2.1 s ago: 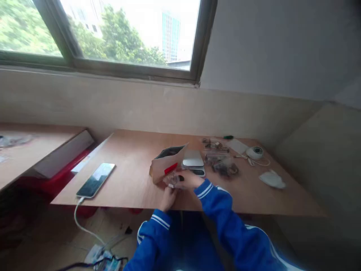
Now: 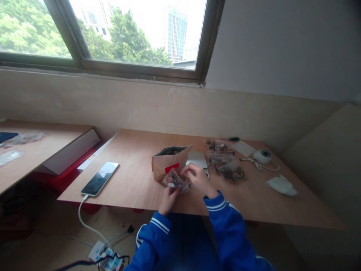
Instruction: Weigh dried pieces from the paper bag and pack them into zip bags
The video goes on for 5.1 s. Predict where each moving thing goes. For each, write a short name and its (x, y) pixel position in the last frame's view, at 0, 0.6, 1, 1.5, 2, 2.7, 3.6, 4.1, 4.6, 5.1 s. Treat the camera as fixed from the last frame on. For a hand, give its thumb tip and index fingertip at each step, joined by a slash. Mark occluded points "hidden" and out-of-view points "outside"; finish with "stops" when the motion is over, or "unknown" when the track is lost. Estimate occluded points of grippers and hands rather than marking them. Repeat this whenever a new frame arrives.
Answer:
curved brown dried piece: hidden hidden hidden hidden (187, 181) (191, 170) (173, 150) (177, 146) hidden hidden
left hand: (180, 186)/(181, 185) (180, 189)/(176, 179) (180, 187)/(169, 174) (179, 187)/(169, 174) (182, 190)/(175, 175) (178, 187)/(169, 173) (179, 187)/(170, 173) (178, 187)/(169, 173) (178, 187)/(169, 173) (174, 184)/(172, 174)
right hand: (188, 170)/(183, 173) (180, 182)/(173, 180) (182, 186)/(177, 179) (184, 187)/(180, 181) (184, 184)/(180, 182) (189, 171)/(186, 171) (172, 151)/(168, 151) (180, 146)/(176, 144) (180, 151)/(179, 143) (182, 182)/(179, 173)

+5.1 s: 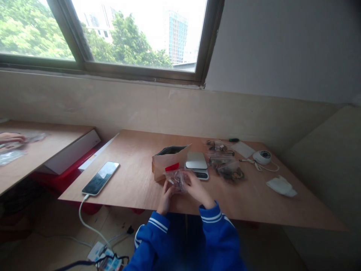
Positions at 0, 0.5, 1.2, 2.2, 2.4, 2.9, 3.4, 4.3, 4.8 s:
clear zip bag with white label: (177, 181) (178, 184) (180, 184) (180, 182) (180, 183) (182, 184) (185, 181) (189, 182) (184, 181)
left hand: (174, 185)/(172, 175) (178, 187)/(180, 181) (179, 186)/(180, 179) (177, 185)/(178, 180) (177, 185)/(179, 181) (177, 185)/(178, 180) (180, 189)/(178, 181) (182, 190)/(180, 181) (176, 189)/(176, 187)
right hand: (182, 182)/(179, 174) (175, 184)/(175, 178) (180, 184)/(178, 177) (176, 147)/(170, 142) (175, 151)/(167, 147) (177, 157)/(171, 155) (186, 185)/(181, 181) unknown

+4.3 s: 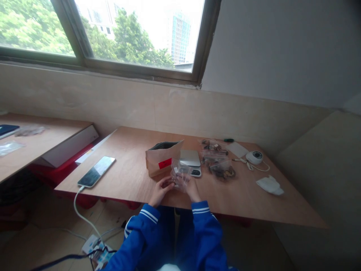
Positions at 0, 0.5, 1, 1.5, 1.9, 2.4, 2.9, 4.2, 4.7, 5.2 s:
clear zip bag with white label: (180, 178) (176, 177) stops
tan and brown dried slice: hidden hidden hidden (192, 162) (160, 144) (167, 144) (167, 145) (167, 145) (167, 145) hidden
small dark dried piece: hidden hidden hidden (178, 187) (178, 187) (178, 187) (178, 184) (189, 172) (173, 143) hidden
left hand: (173, 184)/(173, 177) (168, 184)/(168, 182) (169, 184)/(168, 184) (168, 185)/(167, 184) (168, 186)/(167, 185) (168, 185)/(168, 183) stops

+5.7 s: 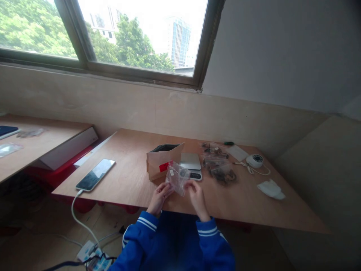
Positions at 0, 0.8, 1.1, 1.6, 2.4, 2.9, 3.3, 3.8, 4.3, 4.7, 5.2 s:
clear zip bag with white label: (177, 178) (171, 193) (167, 197) (134, 198) (136, 171) stops
clear zip bag of dried pieces: (224, 174) (224, 174) (224, 174) (224, 174) (235, 187) (211, 224) (201, 260) outside (205, 244) (196, 226) (185, 213)
left hand: (170, 187)/(170, 185) (162, 192)/(163, 190) (157, 198)/(158, 196) (124, 203)/(121, 198) (141, 183)/(141, 175) (185, 206)/(187, 196) (185, 231)/(182, 235) (181, 226)/(178, 224) (195, 223)/(192, 228) (190, 213)/(189, 218) (186, 210)/(185, 223)
right hand: (189, 185)/(185, 185) (183, 188)/(176, 191) (183, 183)/(178, 189) (204, 183)/(203, 182) (235, 189)/(237, 188) (213, 199)/(212, 202) (196, 206)/(194, 199) (181, 235)/(182, 231) (198, 221)/(196, 227) (190, 223)/(189, 223) (191, 203)/(190, 207)

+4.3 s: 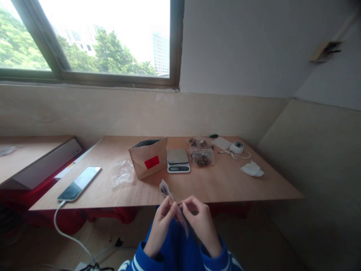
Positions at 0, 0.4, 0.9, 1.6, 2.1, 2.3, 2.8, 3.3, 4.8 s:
clear zip bag of dried pieces: (175, 206) (170, 198) (162, 190) (157, 174) (153, 168) (152, 168) (151, 171) (156, 168) (155, 169)
left hand: (179, 204)/(178, 211) (175, 198)/(175, 204) (171, 195)/(171, 208) (164, 188)/(162, 182) (161, 179)/(161, 176) (160, 179)/(160, 177) (162, 180)/(161, 181) (161, 179)/(162, 178) (162, 180)/(162, 182)
right hand: (182, 203)/(181, 209) (175, 206)/(175, 208) (176, 190)/(176, 194) (172, 168)/(172, 166) (163, 172)/(162, 166) (159, 174)/(160, 167) (158, 176)/(156, 173) (164, 159)/(164, 156) (165, 155)/(159, 155)

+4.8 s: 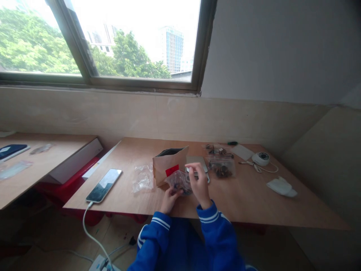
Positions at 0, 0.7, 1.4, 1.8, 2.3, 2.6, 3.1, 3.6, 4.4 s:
clear zip bag of dried pieces: (180, 182) (181, 187) (180, 182) (182, 182) (182, 182) (182, 183) (185, 184) (189, 186) (181, 180)
curled dark dried slice: hidden hidden (189, 183) (178, 151) hidden hidden hidden hidden hidden
right hand: (191, 168)/(185, 167) (182, 191)/(182, 183) (190, 185)/(189, 180) (182, 156)/(181, 149) (192, 180)/(186, 180) (184, 190)/(182, 183) (186, 184)/(185, 183) (194, 183)/(191, 182) (181, 153)/(175, 148)

